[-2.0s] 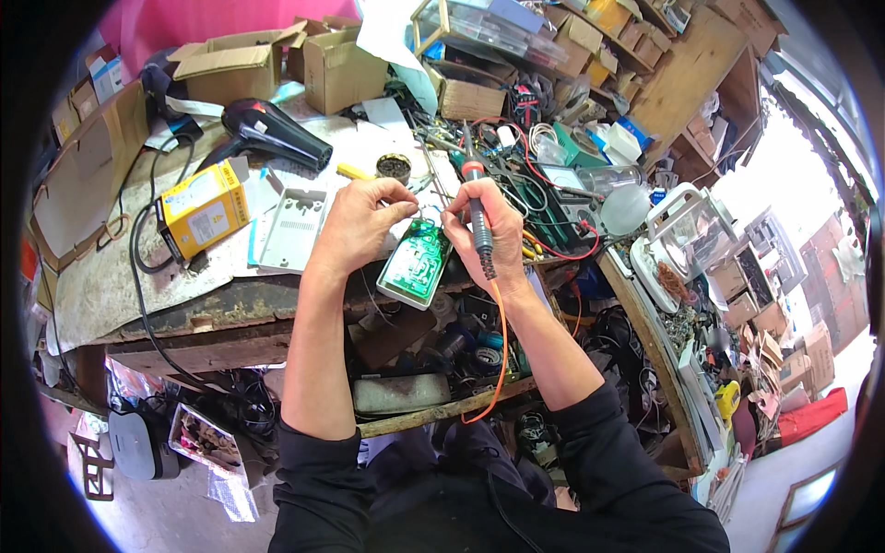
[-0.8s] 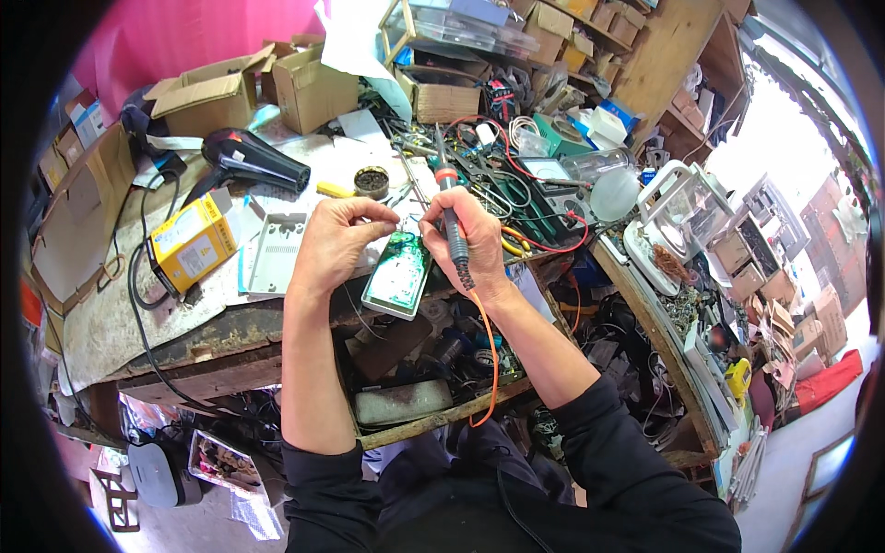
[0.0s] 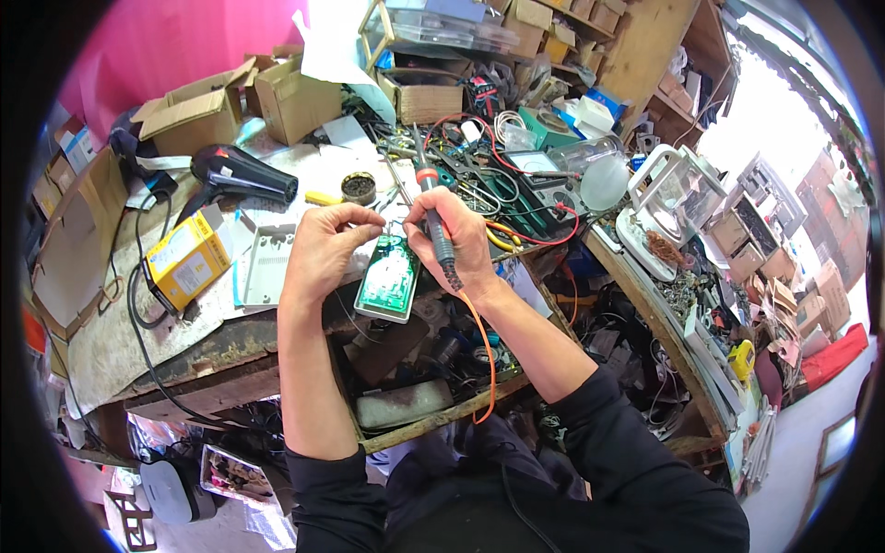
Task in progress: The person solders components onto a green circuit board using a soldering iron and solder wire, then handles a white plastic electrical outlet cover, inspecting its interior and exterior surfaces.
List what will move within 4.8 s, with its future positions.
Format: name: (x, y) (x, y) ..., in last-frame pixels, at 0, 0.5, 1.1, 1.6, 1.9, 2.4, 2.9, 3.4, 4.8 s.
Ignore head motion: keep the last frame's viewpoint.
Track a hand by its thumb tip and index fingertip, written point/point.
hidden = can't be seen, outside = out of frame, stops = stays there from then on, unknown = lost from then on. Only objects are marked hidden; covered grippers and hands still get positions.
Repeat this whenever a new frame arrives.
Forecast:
soldering iron with grey and orange handle: (436, 224) (433, 222) (432, 220) (431, 218) (432, 219) (431, 212) (438, 220) (441, 253) (520, 269)
green circuit board in white plastic housing: (389, 278) (388, 277) (387, 278) (388, 276) (388, 274) (388, 274) (388, 264) (379, 264) (367, 272)
left hand: (377, 230)/(381, 224) (375, 230)/(379, 222) (380, 233)/(376, 224) (385, 231)/(375, 215) (341, 203)/(346, 200) (372, 215)/(350, 219) (380, 297)/(349, 249) (375, 267)/(371, 244) (415, 268)/(409, 264)
right hand: (411, 226)/(419, 215) (412, 228)/(418, 213) (409, 228)/(419, 211) (410, 226)/(419, 210) (408, 226)/(421, 212) (407, 218)/(419, 204) (413, 225)/(428, 211) (410, 249)/(432, 240) (485, 266)/(500, 256)

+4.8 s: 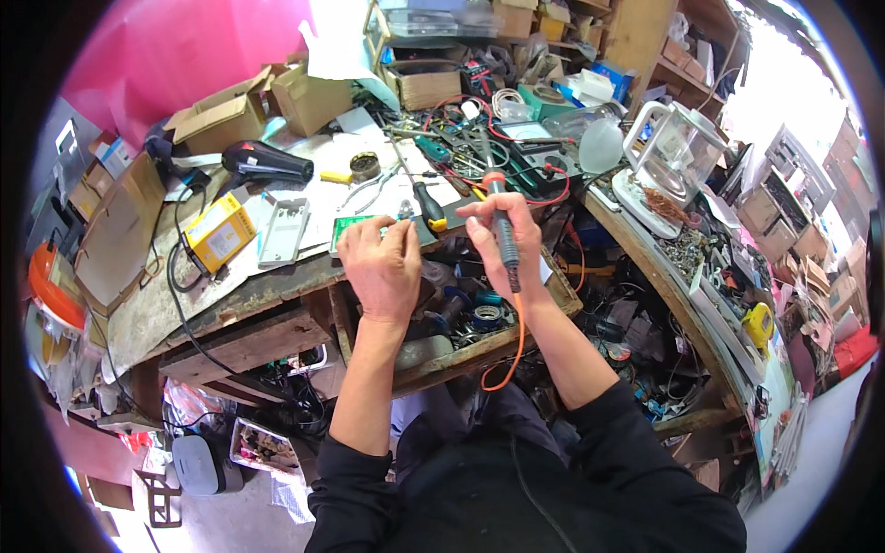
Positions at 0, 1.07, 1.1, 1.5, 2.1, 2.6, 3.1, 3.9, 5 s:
soldering iron with grey and orange handle: (502, 223) (499, 252) (498, 252) (525, 254) (531, 279) (519, 279) (521, 285) (515, 299) (511, 300)
green circuit board in white plastic housing: (365, 231) (374, 233) (375, 233) (374, 234) (388, 227) (389, 223) (386, 223) (385, 224) (376, 222)
right hand: (470, 221)/(482, 211) (470, 255)/(479, 241) (470, 254)/(479, 242) (506, 251)/(510, 227) (515, 279)/(519, 259) (501, 280)/(505, 260) (505, 286)/(509, 266) (507, 307)/(514, 281) (504, 310)/(511, 283)

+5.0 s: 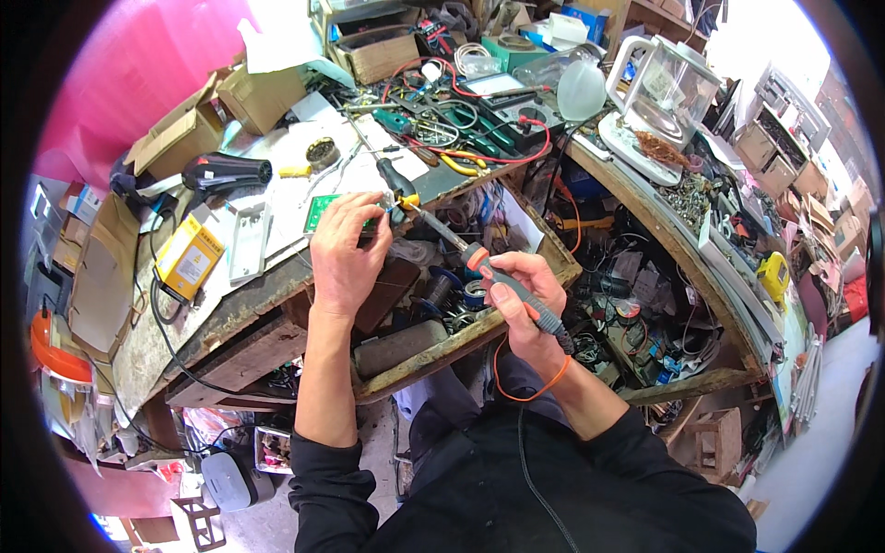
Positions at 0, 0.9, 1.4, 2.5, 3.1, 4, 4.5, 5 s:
soldering iron with grey and orange handle: (498, 276) (479, 279) (476, 282) (474, 284) (472, 282) (472, 279) (471, 279) hidden
right hand: (491, 289)/(496, 258) (469, 294)/(471, 266) (465, 299)/(467, 269) stops

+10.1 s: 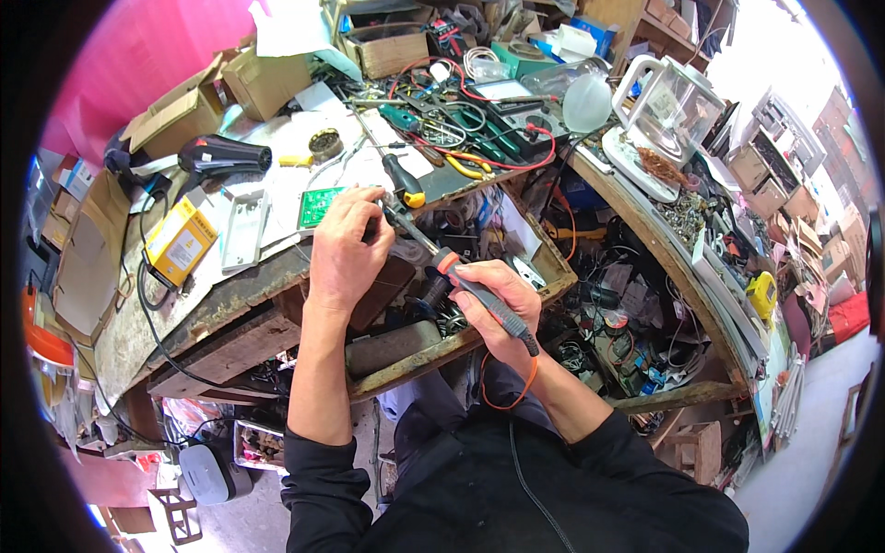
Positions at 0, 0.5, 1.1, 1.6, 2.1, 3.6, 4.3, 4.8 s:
soldering iron with grey and orange handle: (469, 282) (471, 283) (470, 284) (471, 283) (471, 283) (480, 286) (534, 272) (551, 283)
right hand: (459, 299)/(461, 270) (461, 300)/(463, 270) (460, 299)/(462, 270) (461, 299)/(463, 270) (461, 300)/(463, 271) (469, 301)/(473, 272) (516, 280)/(526, 260) (533, 281)/(539, 267)

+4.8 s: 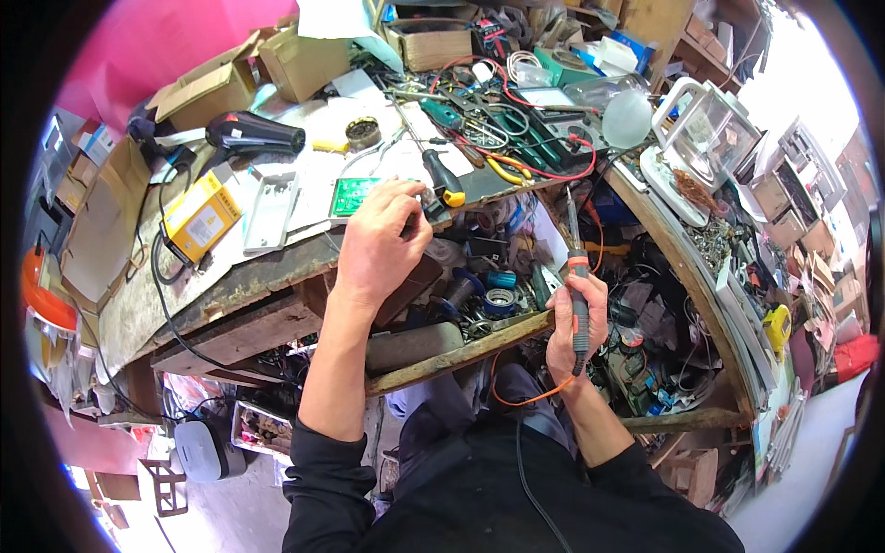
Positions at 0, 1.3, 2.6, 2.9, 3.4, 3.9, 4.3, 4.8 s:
soldering iron with grey and orange handle: (579, 296) (568, 302) (572, 302) (570, 302) stops
left hand: (418, 215)/(417, 209) (415, 215)/(414, 209) (423, 216)/(417, 209) (419, 215)/(415, 209) (417, 216)/(414, 209) (416, 215)/(414, 208) (413, 208)/(410, 202) (402, 188)/(395, 188)
right hand: (562, 292)/(570, 279) (549, 302)/(558, 288) stops

